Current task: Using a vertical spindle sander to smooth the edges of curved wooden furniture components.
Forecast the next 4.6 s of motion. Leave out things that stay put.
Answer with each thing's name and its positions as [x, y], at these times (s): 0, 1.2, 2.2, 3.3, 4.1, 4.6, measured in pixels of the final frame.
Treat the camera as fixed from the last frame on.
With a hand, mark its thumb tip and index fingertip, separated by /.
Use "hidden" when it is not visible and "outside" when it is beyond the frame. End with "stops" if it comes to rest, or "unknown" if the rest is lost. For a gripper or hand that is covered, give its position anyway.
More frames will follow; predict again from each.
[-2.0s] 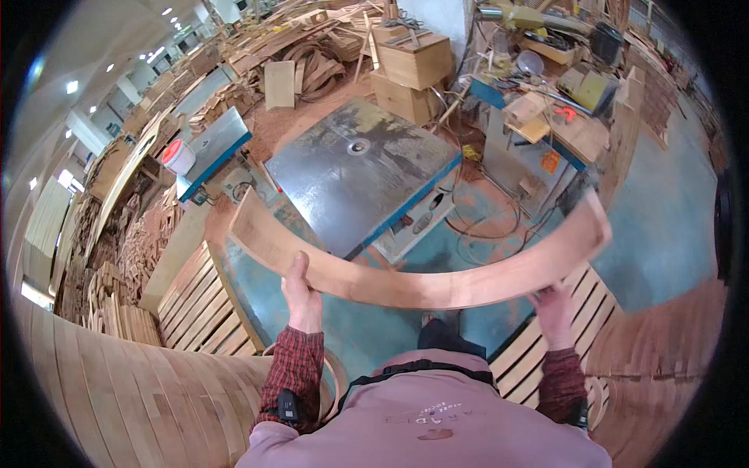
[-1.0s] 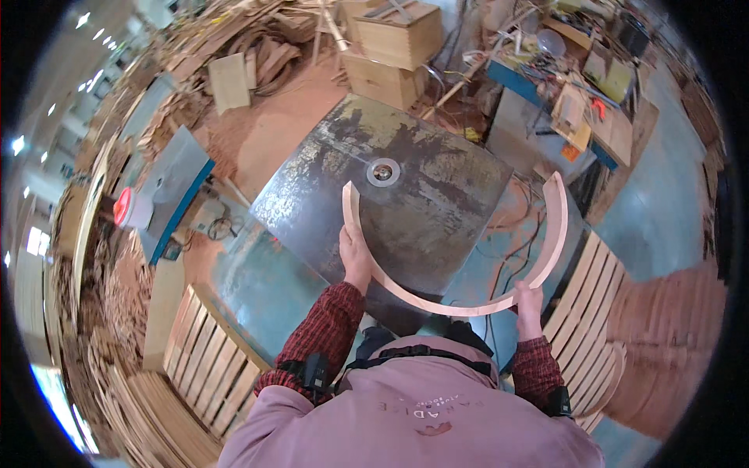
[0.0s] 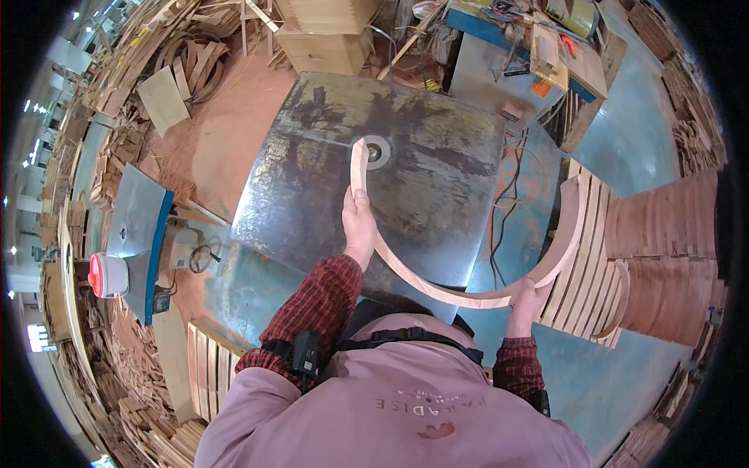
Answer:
curved wooden rail: [477, 301] [453, 275] [441, 223] [390, 161] [350, 168] [324, 200]
left hand: [359, 190]/[359, 184] [363, 155]/[363, 147] [359, 105]/[362, 109] [294, 97]/[297, 100] [245, 135]/[250, 136] [225, 184]/[225, 180]
right hand: [529, 276]/[546, 264] [522, 265]/[535, 259] [514, 221]/[527, 216] [469, 132]/[490, 122] [418, 117]/[434, 103] [388, 125]/[403, 106]

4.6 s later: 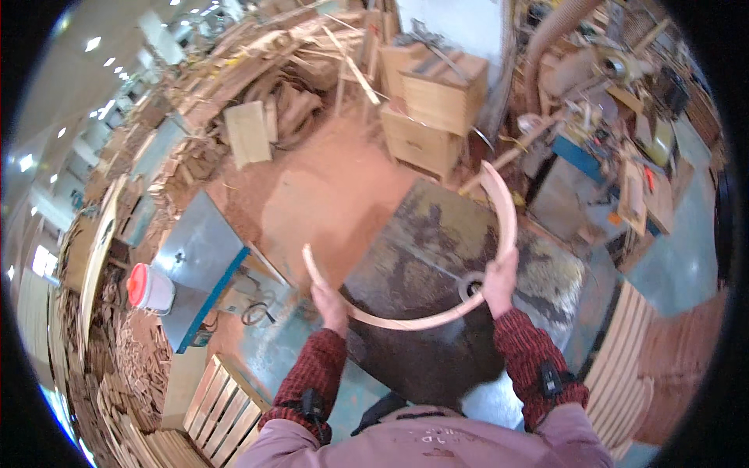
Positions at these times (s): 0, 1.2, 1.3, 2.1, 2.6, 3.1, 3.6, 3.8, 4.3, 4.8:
curved wooden rail: [424, 323] [429, 358] [430, 359] [400, 391] [392, 405] [375, 419] [404, 406] [453, 448] [443, 393] [450, 394]
left hand: [324, 275]/[322, 267] [439, 364]/[427, 361] [438, 364]/[426, 361] [399, 398]/[393, 390] [387, 409]/[381, 407] [375, 420]/[371, 416] [401, 409]/[385, 399] [448, 437]/[449, 420] [358, 335]/[361, 318] [385, 300]/[375, 273]
right hand: [497, 264]/[513, 247] [479, 217]/[483, 198] [478, 218]/[482, 199] [484, 277]/[493, 254] [487, 301]/[499, 279] [488, 325]/[503, 303] [513, 368]/[485, 339] [519, 448]/[535, 373] [428, 391]/[436, 383] [502, 381]/[516, 371]

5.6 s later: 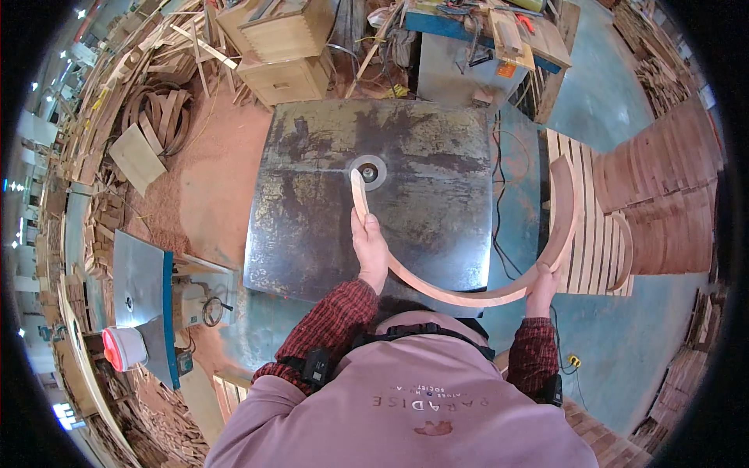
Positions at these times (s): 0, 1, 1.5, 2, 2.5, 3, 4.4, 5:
curved wooden rail: [474, 300] [478, 267] [488, 246] [480, 225] [455, 198] [419, 177] [351, 203] [351, 237]
left hand: [371, 215]/[357, 206] [367, 177]/[358, 165] [362, 158]/[351, 151] [352, 140]/[343, 136] [330, 121]/[326, 119] [295, 120]/[293, 119] [234, 206]/[234, 204] [239, 257]/[220, 257]
right hand: [541, 263]/[549, 254] [536, 237]/[545, 229] [531, 222]/[544, 212] [524, 201]/[535, 194] [504, 174]/[518, 167] [471, 143]/[486, 136] [390, 132]/[402, 118] [377, 155]/[383, 137]

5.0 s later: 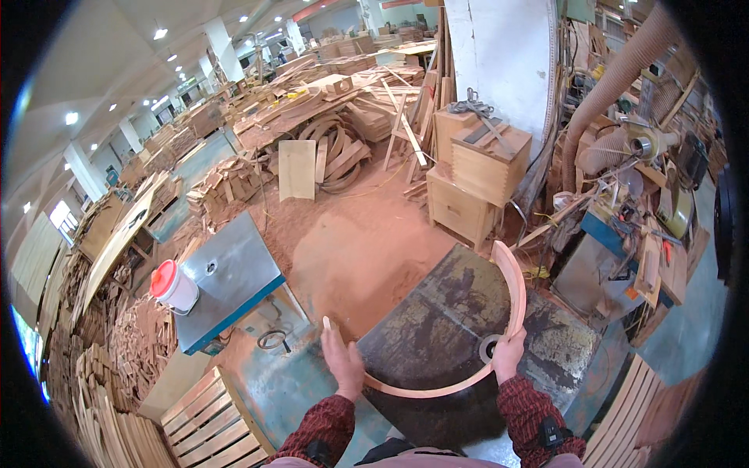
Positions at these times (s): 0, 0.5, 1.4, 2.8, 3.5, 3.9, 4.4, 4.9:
curved wooden rail: [451, 390] [452, 396] [446, 403] [381, 445] [385, 449] [437, 383] [524, 352] [572, 435]
left hand: [355, 345]/[339, 332] [452, 405]/[442, 402] [438, 415]/[428, 411] [383, 450]/[380, 444] [374, 452]/[367, 446] [433, 401]/[425, 388] [525, 391]/[525, 379] [536, 416]/[552, 400]
right hand: [507, 337]/[520, 324] [500, 344]/[511, 333] [505, 284]/[506, 269] [502, 364]/[513, 346] [513, 377]/[523, 362] [438, 417]/[466, 383] [536, 446]/[570, 424] outside

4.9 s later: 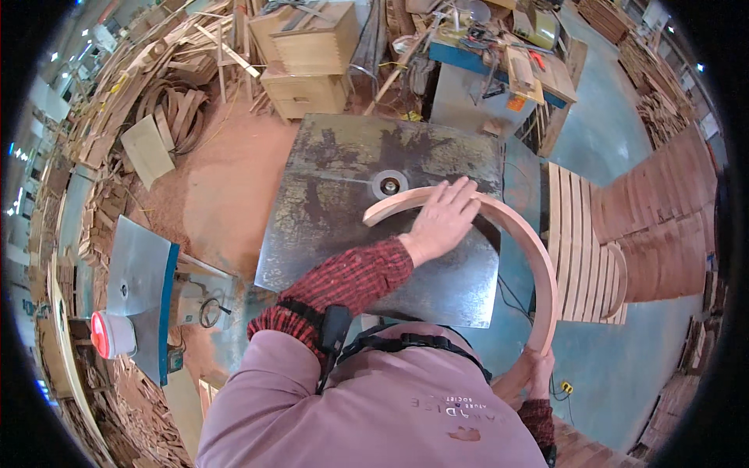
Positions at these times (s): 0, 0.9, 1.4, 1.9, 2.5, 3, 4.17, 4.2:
curved wooden rail: [521, 232] [525, 209] [531, 221] [518, 219] [490, 208] [445, 196] [374, 183] [374, 183]
left hand: [466, 224]/[472, 200] [439, 171]/[434, 163] [435, 173]/[430, 167] [411, 181]/[405, 173] [382, 189]/[376, 182] [337, 205]/[329, 200] [271, 234]/[260, 236] [272, 233]/[261, 236]
right hand: [529, 351]/[532, 337] [544, 328]/[536, 323] [543, 332]/[535, 324] [538, 321]/[529, 314] [533, 314]/[524, 308] [516, 296]/[507, 288] [470, 249]/[470, 239] [472, 253]/[474, 241]

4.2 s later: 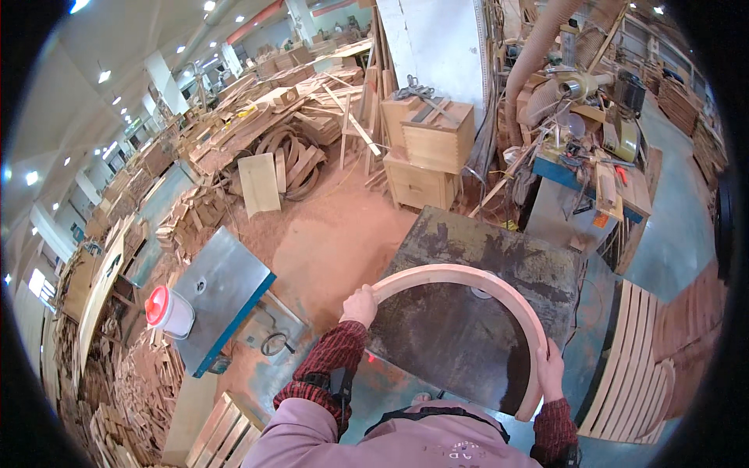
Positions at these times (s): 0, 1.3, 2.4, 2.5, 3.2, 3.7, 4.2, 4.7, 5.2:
curved wooden rail: [477, 278] [449, 273] [367, 240] [365, 233] [399, 201] [545, 214] [592, 335] [602, 344] [595, 329]
left hand: [377, 297]/[366, 296] [362, 310]/[349, 315] [310, 305]/[299, 313] [313, 300]/[304, 308] [356, 305]/[359, 315] [504, 290]/[490, 309] [526, 312]/[534, 298] [540, 288]/[543, 276] [523, 278]/[522, 275]
right hand: [541, 353]/[545, 344] [542, 355]/[550, 337] [475, 263]/[475, 247] [470, 249]/[470, 240] [502, 226]/[495, 227] [535, 292]/[517, 277] [571, 439]/[571, 430] [572, 450]/[572, 442] [592, 429]/[581, 424]

